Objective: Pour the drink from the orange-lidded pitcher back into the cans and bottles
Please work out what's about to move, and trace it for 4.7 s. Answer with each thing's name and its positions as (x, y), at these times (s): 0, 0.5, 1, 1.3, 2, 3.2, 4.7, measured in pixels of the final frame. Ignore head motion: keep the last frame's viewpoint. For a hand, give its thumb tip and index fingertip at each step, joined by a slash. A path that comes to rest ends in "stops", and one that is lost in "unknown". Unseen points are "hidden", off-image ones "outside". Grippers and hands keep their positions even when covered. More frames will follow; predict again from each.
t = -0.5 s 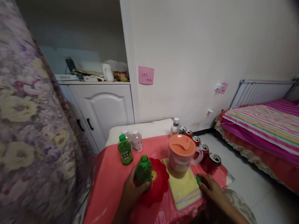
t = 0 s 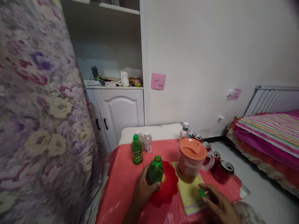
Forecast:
green bottle cap: (202, 193) (159, 161) (155, 162) stops
left hand: (160, 183)/(156, 166) (160, 186)/(157, 165) (159, 187)/(157, 166) (159, 187)/(157, 166) (158, 189)/(157, 168) stops
right hand: (203, 196)/(199, 188) (163, 164)/(156, 157) (161, 164)/(152, 163) (160, 163)/(150, 162) (159, 163)/(154, 166) (158, 164)/(158, 162) (159, 162)/(153, 161)

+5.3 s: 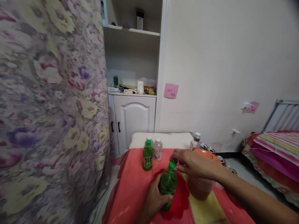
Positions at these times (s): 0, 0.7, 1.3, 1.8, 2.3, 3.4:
left hand: (171, 199)/(170, 176) (170, 196)/(168, 174) (172, 194)/(169, 173) (171, 196)/(169, 174) (170, 191)/(167, 171) (170, 194)/(168, 171)
right hand: (175, 168)/(172, 166) (170, 170)/(168, 161) (169, 171)/(174, 163) (169, 173)/(170, 161) (169, 170)/(169, 159) (173, 172)/(171, 167)

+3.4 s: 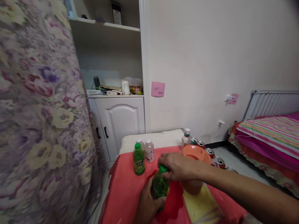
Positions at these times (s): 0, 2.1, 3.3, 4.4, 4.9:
green plastic bottle: (160, 187) (177, 143) stops
green bottle cap: (164, 168) (179, 131) stops
green plastic bottle: (139, 160) (139, 160) (138, 163) (157, 180) (162, 182)
green bottle cap: (138, 146) (138, 146) hidden (167, 165) (170, 165)
right hand: (164, 176)/(162, 170) (177, 134)/(176, 131) (136, 154)/(136, 150) (163, 169)/(170, 168) (171, 169)/(166, 166)

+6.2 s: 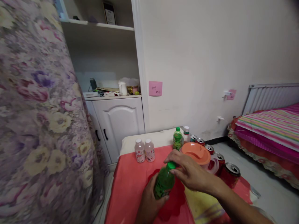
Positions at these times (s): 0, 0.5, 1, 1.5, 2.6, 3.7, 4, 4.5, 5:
orange-lidded pitcher: (195, 161) (195, 161) (195, 161) (195, 161) (195, 161) (193, 166) (193, 169) (191, 166) (191, 164)
green bottle cap: (171, 165) (173, 165) (194, 194) (218, 189) (216, 193) stops
left hand: (169, 195)/(163, 171) (169, 196)/(163, 171) (167, 190)/(161, 172) (168, 189)/(161, 172) (167, 187)/(159, 173) (166, 192)/(160, 174) (168, 194)/(162, 174) (167, 197)/(162, 174) (167, 199)/(163, 175)
right hand: (172, 171)/(166, 166) (172, 171)/(168, 165) (195, 199)/(192, 191) (217, 190)/(214, 188) (214, 164)/(212, 163) unknown

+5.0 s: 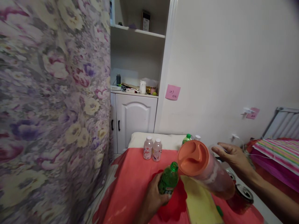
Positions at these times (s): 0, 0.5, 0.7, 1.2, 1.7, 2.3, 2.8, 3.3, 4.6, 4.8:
orange-lidded pitcher: (205, 168) (206, 166) (206, 165) (207, 164) stops
right hand: (211, 147)/(224, 158) (209, 145)/(224, 154) (208, 145)/(222, 153) (206, 144)/(221, 151) (205, 143)/(220, 151) (205, 143)/(220, 151) (205, 143)/(220, 150) (205, 143)/(221, 150) (205, 142)/(219, 149) (205, 142)/(218, 149)

